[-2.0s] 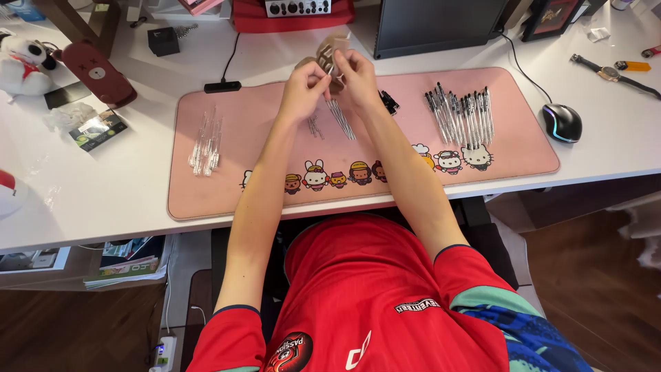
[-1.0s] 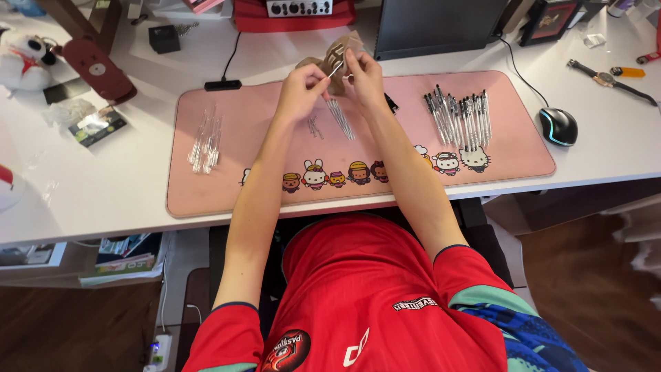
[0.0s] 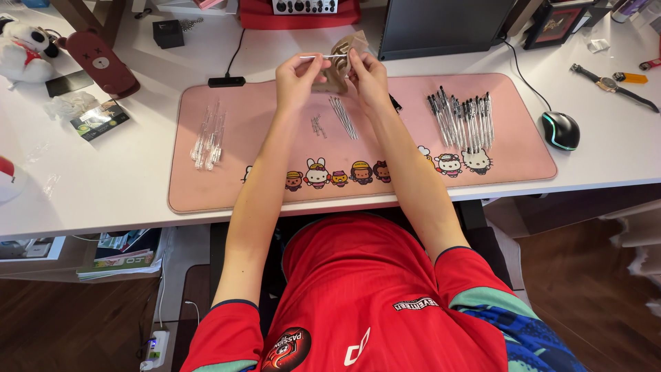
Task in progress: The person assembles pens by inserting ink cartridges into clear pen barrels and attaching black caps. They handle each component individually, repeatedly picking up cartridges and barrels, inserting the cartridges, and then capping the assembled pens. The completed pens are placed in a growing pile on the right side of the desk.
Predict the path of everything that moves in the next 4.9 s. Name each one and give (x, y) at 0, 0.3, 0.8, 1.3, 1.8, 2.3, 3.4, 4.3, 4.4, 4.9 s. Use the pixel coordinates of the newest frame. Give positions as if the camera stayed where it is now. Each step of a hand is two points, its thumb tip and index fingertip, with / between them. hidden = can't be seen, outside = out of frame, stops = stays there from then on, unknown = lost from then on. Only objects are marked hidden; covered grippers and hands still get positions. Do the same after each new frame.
thin white ink cartridge: (323, 57) (316, 53) (317, 80) (334, 70) (337, 60) (340, 69) stops
left hand: (321, 56)/(323, 58) (315, 53)/(319, 52) (323, 56)/(330, 62) (338, 71)/(336, 78) (335, 76)/(333, 78) (338, 78)/(337, 80) (339, 80)/(337, 83) (337, 81)/(337, 84) (338, 81)/(338, 83) (330, 75)/(331, 77)
right hand: (351, 51)/(354, 67) (348, 51)/(353, 69) (349, 51)/(352, 67) (341, 54)/(348, 71) (336, 58)/(340, 73) (351, 50)/(356, 66) (358, 49)/(359, 64) (357, 50)/(358, 63) (361, 48)/(362, 62) (364, 46)/(365, 60)

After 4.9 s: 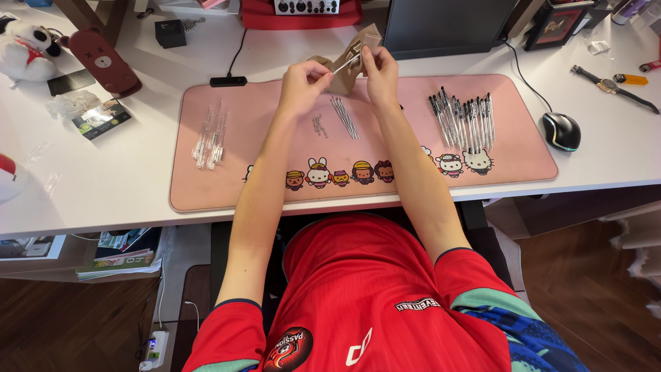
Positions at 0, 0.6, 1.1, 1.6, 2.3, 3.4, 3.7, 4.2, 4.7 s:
brown patterned cloth: (351, 58) (344, 64) (327, 74) (325, 67) stops
thin white ink cartridge: (342, 67) (323, 41) (326, 46) (346, 65) (350, 66) (365, 57) (363, 58) (360, 61) (335, 75)
left hand: (331, 76)/(332, 78) (313, 61)/(315, 63) (318, 64)/(320, 65) (332, 74)/(336, 81) (302, 91)/(295, 87) (330, 77)/(336, 80) (331, 78)/(337, 82) (331, 80)/(337, 82) (328, 75)/(334, 77)
right hand: (365, 47)/(365, 61) (368, 53)/(362, 46) (335, 69)/(329, 66) (354, 53)/(350, 54) (364, 50)/(359, 54) (384, 45)/(389, 41) (382, 45)/(387, 43) (377, 46)/(382, 42) (354, 53)/(356, 50)

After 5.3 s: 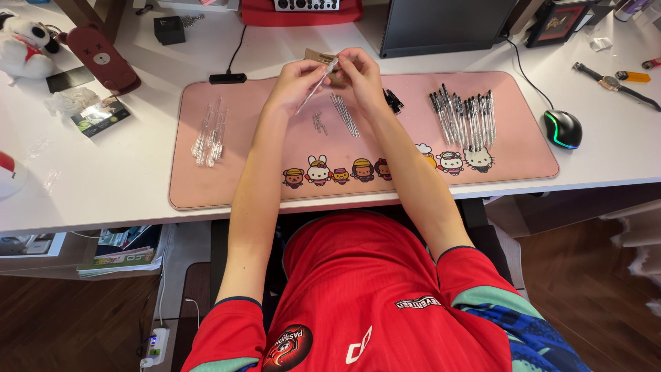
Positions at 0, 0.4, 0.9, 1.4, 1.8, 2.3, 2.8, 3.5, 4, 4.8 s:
black pen cap: hidden hidden hidden hidden hidden hidden hidden hidden (375, 61) (307, 48)
left hand: (326, 68)/(331, 70) (323, 67)/(329, 68) (323, 69)/(329, 69) (325, 66)/(327, 69) (324, 65)/(325, 67) (295, 70)/(291, 71) (286, 86)/(279, 81) (293, 82)/(280, 77) (311, 62)/(309, 67) (307, 62)/(308, 67)
right hand: (340, 58)/(339, 59) (336, 61)/(333, 59) (332, 64)/(329, 59) (331, 65)/(326, 56) (331, 66)/(326, 54) (335, 66)/(332, 51) (396, 79)/(395, 81) (411, 100)/(408, 93) (380, 64)/(381, 67) (326, 69)/(324, 67)

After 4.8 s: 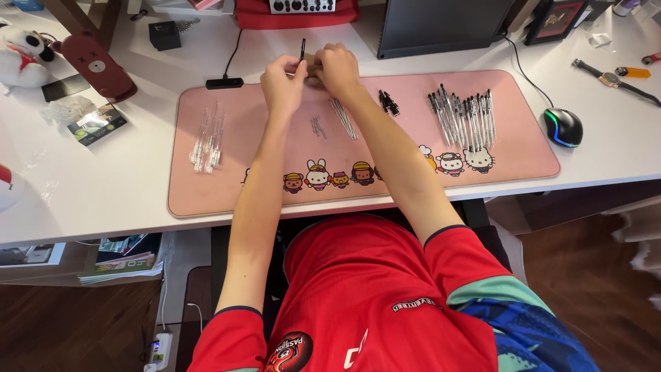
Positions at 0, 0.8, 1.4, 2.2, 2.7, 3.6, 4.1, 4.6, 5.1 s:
brown patterned cloth: (314, 68) (334, 56) (334, 56) (337, 61) stops
black pen cap: (303, 49) (325, 51) (327, 61) (325, 51) (331, 64) stops
left hand: (303, 63)/(304, 68) (324, 64)/(323, 64) (332, 71)/(331, 76) (320, 58)/(317, 63) (329, 69)/(326, 73) (328, 67)/(326, 69) (329, 67)/(328, 70) (326, 61)/(325, 66) (325, 62)/(321, 62)
right hand: (322, 69)/(320, 67) (341, 54)/(341, 56) (336, 59)/(334, 67) (348, 52)/(344, 61) (339, 57)/(345, 76) (344, 55)/(342, 65) (344, 54)/(347, 72) stops

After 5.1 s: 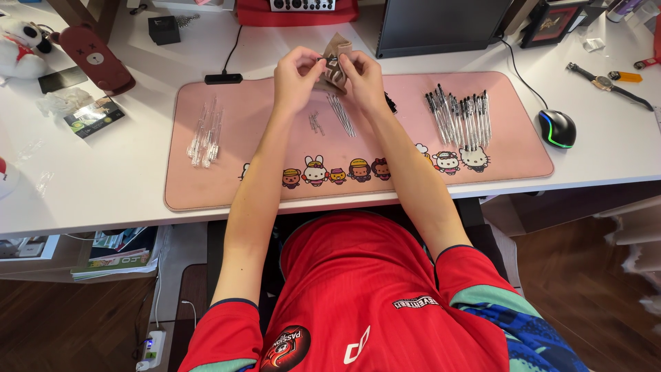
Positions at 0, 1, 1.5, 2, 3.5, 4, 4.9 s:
black pen cap: (327, 59) (313, 59) (327, 61) (333, 70) (329, 65) (333, 63) (327, 58)
left hand: (324, 61)/(320, 62) (310, 52)/(315, 47) (329, 67)/(320, 61) (332, 66)/(324, 69) (325, 61)/(326, 83) (332, 67)/(327, 75) (324, 61)/(320, 68)

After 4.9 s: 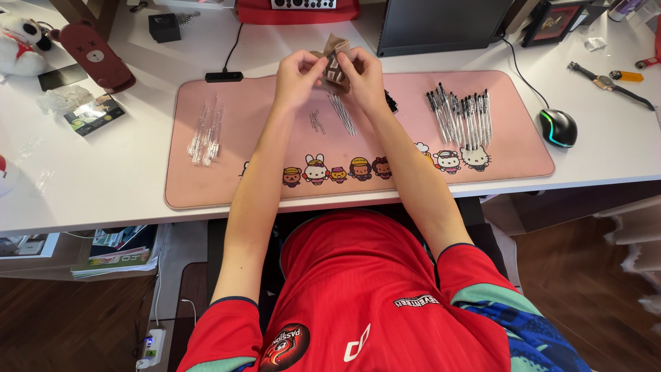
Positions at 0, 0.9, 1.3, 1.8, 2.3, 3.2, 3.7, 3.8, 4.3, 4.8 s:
clear pen barrel: hidden hidden hidden (284, 113) (301, 99) (323, 97) (324, 97) (324, 97) (318, 94) (315, 95)
black pen cap: (328, 57) (317, 42) (334, 59) (340, 61) (355, 65) (352, 59) (351, 61) (349, 62) (338, 61) (334, 63)
left hand: (326, 60)/(321, 66) (312, 51)/(311, 60) (326, 59)/(327, 68) (288, 77)/(272, 74) (318, 64)/(315, 67) (337, 77)/(339, 85) (339, 79)/(341, 87) (339, 77)/(342, 83) (333, 70)/(339, 74) (331, 70)/(336, 75)
right hand: (340, 53)/(347, 69) (326, 46)/(319, 48) (344, 51)/(335, 51) (352, 49)/(349, 52) (358, 45)/(354, 47) (357, 44)/(360, 52) (357, 45)/(359, 55) (353, 47)/(356, 56) (344, 50)/(343, 64) (339, 55)/(341, 68)

